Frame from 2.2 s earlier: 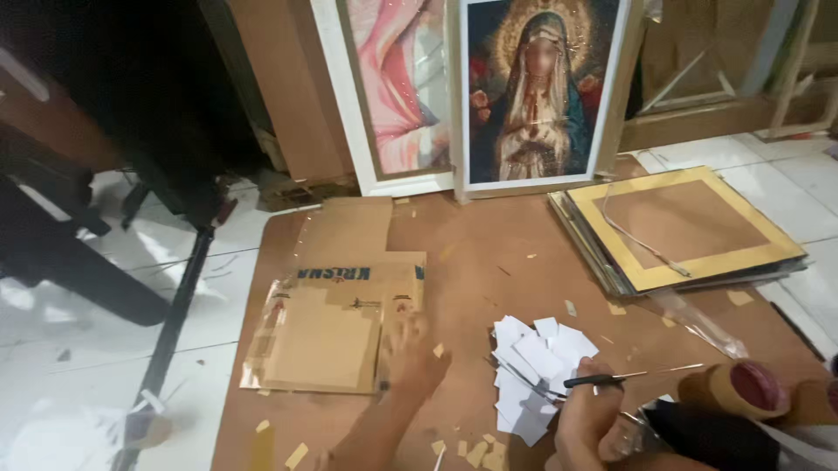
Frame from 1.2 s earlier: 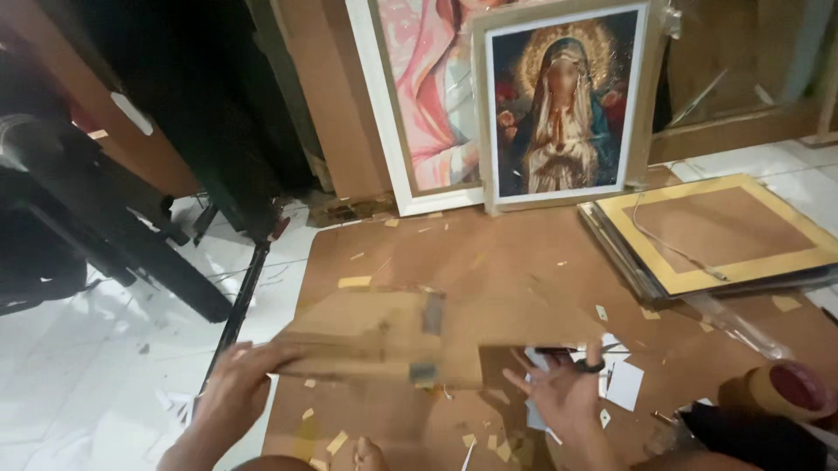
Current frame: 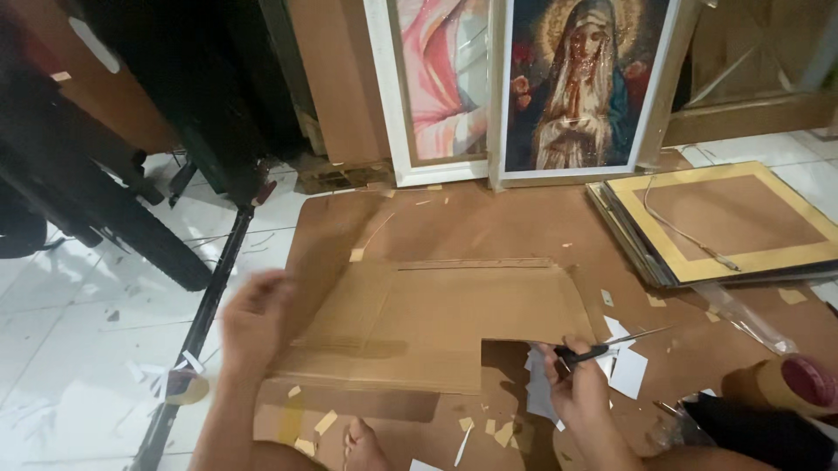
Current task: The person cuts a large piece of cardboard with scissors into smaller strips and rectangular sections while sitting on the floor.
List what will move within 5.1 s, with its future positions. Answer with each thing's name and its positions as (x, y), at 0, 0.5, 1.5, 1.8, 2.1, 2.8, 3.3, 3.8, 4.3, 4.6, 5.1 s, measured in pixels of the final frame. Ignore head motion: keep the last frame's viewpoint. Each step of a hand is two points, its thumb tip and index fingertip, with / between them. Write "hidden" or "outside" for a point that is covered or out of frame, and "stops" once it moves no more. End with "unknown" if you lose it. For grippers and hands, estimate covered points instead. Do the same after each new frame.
black-handled scissors: (600, 349) (670, 369) (561, 399) (554, 409) (553, 356) (556, 362) (559, 363) (563, 358) (568, 353) (574, 334) (571, 371)
large taped cardboard sheet: (419, 324) (418, 303) (376, 315) (364, 311) (362, 309) (368, 309) (369, 309) (369, 315) (371, 322) (370, 326) (365, 331)
left hand: (288, 290)/(290, 281) (216, 334)/(216, 331) (497, 336)/(489, 338) (492, 324)/(490, 327) (499, 326)/(498, 331) (501, 328)/(501, 333) (501, 328)/(500, 332) (507, 325)/(510, 334) (512, 330)/(514, 338) (519, 335)/(523, 344) (507, 329)/(518, 328)
right hand: (566, 337)/(568, 341) (639, 341)/(632, 342) (535, 391)/(534, 422) (534, 409)/(527, 427) (539, 357)/(539, 397) (545, 359)/(546, 398) (547, 366)/(562, 406) (548, 357)/(552, 392) (554, 357)/(564, 391) (559, 336)/(562, 374) (561, 373)/(560, 411)

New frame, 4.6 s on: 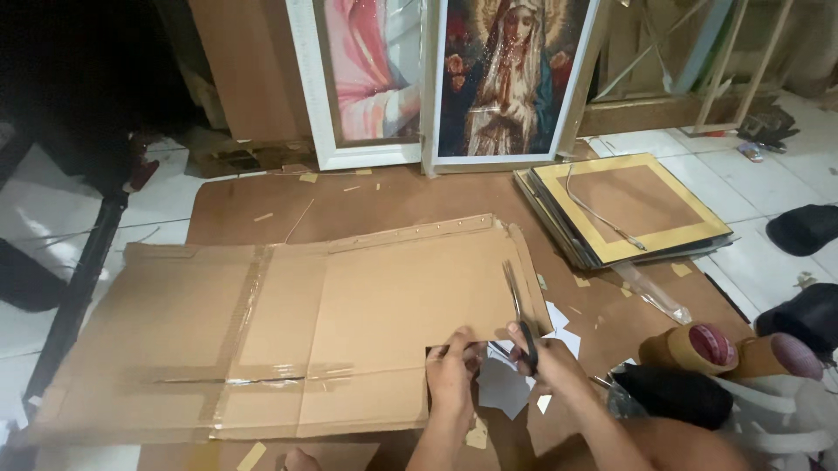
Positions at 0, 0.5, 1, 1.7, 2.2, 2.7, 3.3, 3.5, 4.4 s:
black-handled scissors: (521, 322) (523, 361) (523, 320) (515, 293) (515, 282) (508, 281) (550, 290) (650, 294) (572, 274)
large taped cardboard sheet: (299, 335) (293, 342) (287, 347) (275, 347) (282, 339) (285, 337) (290, 327) (308, 332) (368, 306)
narrow cardboard strip: hidden hidden hidden (483, 326) (483, 326) (483, 326) (530, 274) (654, 231) (200, 279)
left hand: (467, 328)/(470, 336) (455, 323)/(464, 321) (465, 321)/(476, 321) (462, 323)/(467, 318) (459, 327)/(468, 325) (455, 328)/(459, 325) (435, 332)/(428, 326) (451, 342)/(439, 330) (504, 400)/(504, 402)
right hand: (508, 325)/(511, 363) (515, 365)/(513, 403) (505, 306)/(513, 356) (499, 288)/(513, 322) (499, 267)/(506, 298) (494, 270)/(518, 302) (547, 310)/(554, 298) (603, 283)/(620, 280) (537, 296)/(548, 275)

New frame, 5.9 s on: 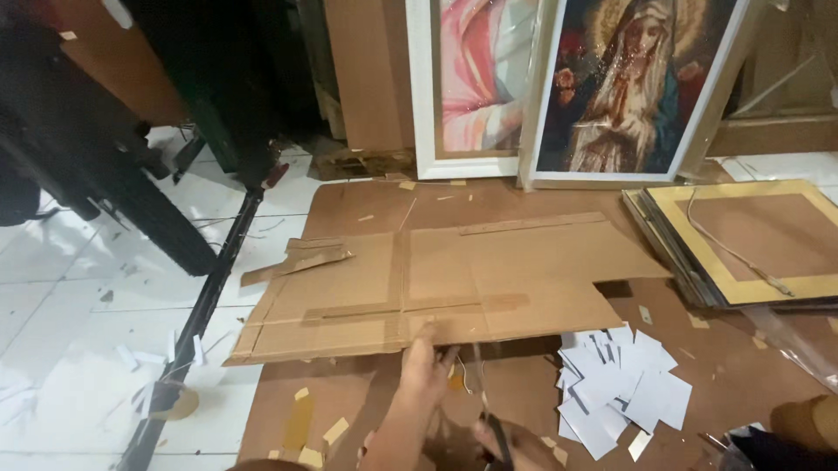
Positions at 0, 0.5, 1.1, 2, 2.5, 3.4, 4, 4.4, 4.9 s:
black-handled scissors: (487, 413) (521, 367) (520, 369) (527, 362) (532, 362) (548, 374) (535, 344) (534, 348) (526, 341)
large taped cardboard sheet: (439, 288) (453, 280) (455, 283) (455, 292) (462, 301) (472, 299) (476, 307) (476, 310) (469, 319)
left hand: (440, 324)/(437, 323) (454, 317)/(456, 312) (449, 317)/(454, 316) (462, 331)/(466, 329) (472, 341)/(475, 336) (465, 346)/(467, 337) (471, 353)/(475, 346) (472, 357)/(473, 348) (465, 366)/(464, 357)
right hand: (482, 447)/(498, 446) (508, 366)/(518, 424) (506, 370)/(525, 425) (512, 361)/(535, 415) (515, 355)/(536, 394) (548, 357)/(543, 419) (526, 335)/(521, 376) (519, 344)/(542, 388) (517, 338)/(529, 369)

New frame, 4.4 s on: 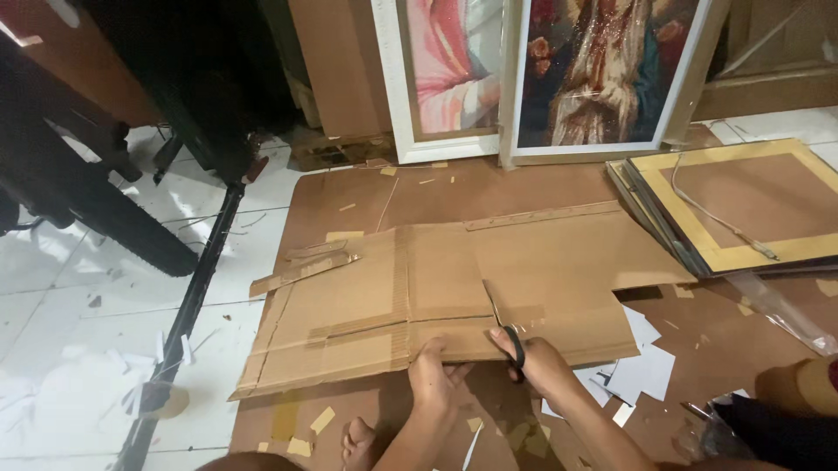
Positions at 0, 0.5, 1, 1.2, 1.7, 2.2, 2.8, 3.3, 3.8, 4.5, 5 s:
black-handled scissors: (504, 330) (498, 324) (475, 307) (473, 299) (465, 293) (460, 284) (458, 266) (458, 241) (461, 232) (510, 227) (684, 275)
large taped cardboard sheet: (448, 296) (446, 304) (423, 312) (409, 313) (391, 309) (385, 303) (377, 301) (333, 299) (337, 304) (279, 296) (312, 323)
left hand: (445, 342)/(447, 334) (441, 352)/(440, 342) (421, 354)/(417, 342) (418, 353)/(414, 340) (419, 348)/(415, 339) (411, 341)/(408, 331) (413, 339)/(411, 327) (420, 337)/(421, 326) (432, 345)/(432, 341) (358, 319)/(371, 330) (378, 370)/(359, 383)
right hand: (489, 327)/(513, 369) (488, 322)/(502, 351) (461, 295)/(482, 328) (458, 289)/(479, 323) (451, 287)/(468, 324) (440, 280)/(459, 309) (438, 258)/(449, 288) (436, 230)/(451, 247) (442, 219)/(445, 250) (493, 230)/(501, 244) (658, 283)/(675, 290)

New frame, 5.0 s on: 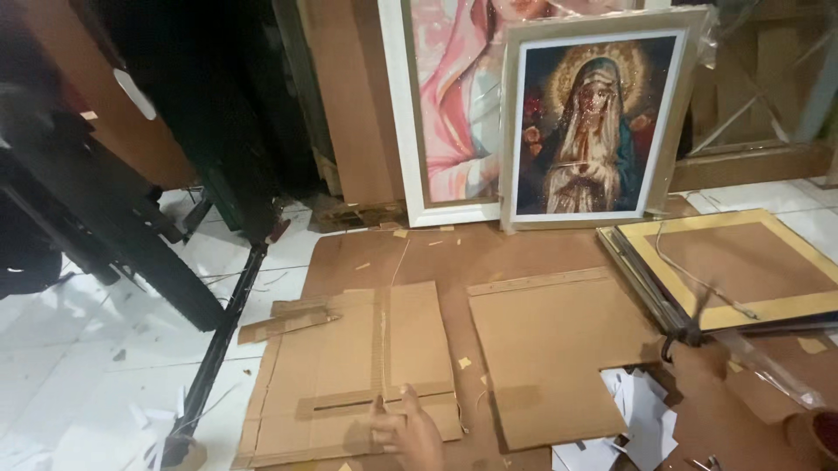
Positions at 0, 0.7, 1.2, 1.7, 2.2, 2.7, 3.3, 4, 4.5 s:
black-handled scissors: (683, 332) (586, 413) (607, 373) (517, 435) (516, 403) (523, 401) (527, 396) (529, 388) (541, 374)
notched cardboard panel: (557, 351) (536, 317) (491, 295) (411, 276) (433, 261) (434, 260) (441, 270) (452, 276) (464, 284)
left hand: (401, 423)/(381, 437) (507, 373)/(498, 357) (437, 377)/(463, 359) (446, 355)/(447, 367) (455, 355)/(451, 380) (455, 354)/(459, 368) (461, 359)/(465, 370) (470, 368)/(477, 376) (481, 380)/(487, 390)
right hand: (660, 340)/(677, 347) (546, 407)/(556, 397) (564, 371)/(573, 369) (511, 428)/(510, 436) (502, 405)/(509, 440) (511, 402)/(517, 440) (514, 396)/(519, 440) (518, 395)/(530, 431) (526, 381)/(523, 403)

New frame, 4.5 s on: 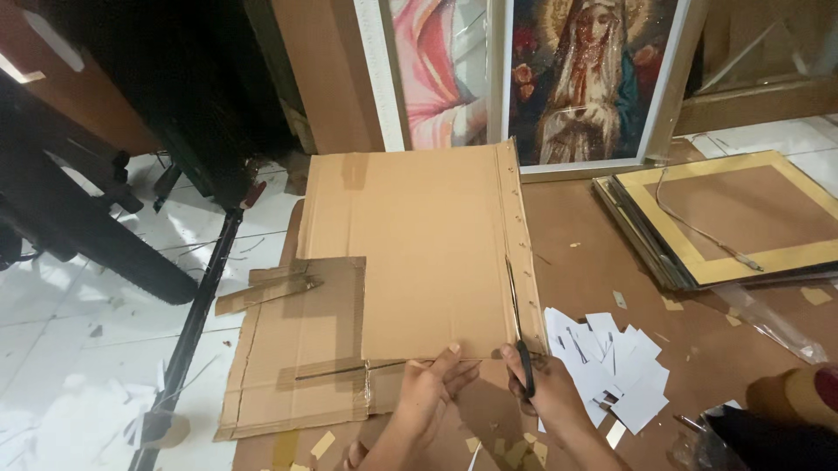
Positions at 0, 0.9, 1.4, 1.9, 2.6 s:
black-handled scissors: (520, 338) (515, 394) (570, 368) (560, 350) (534, 313)
notched cardboard panel: (426, 249) (372, 219) (401, 205) (437, 228) (437, 284)
left hand: (458, 345)/(464, 355) (410, 321)/(423, 341) (429, 328)/(441, 334) (454, 345)/(450, 370) (472, 376)/(466, 394)
right hand: (504, 345)/(501, 367) (509, 399)/(504, 442) (583, 367)/(558, 431) (568, 351)/(546, 396) (520, 310)/(535, 349)

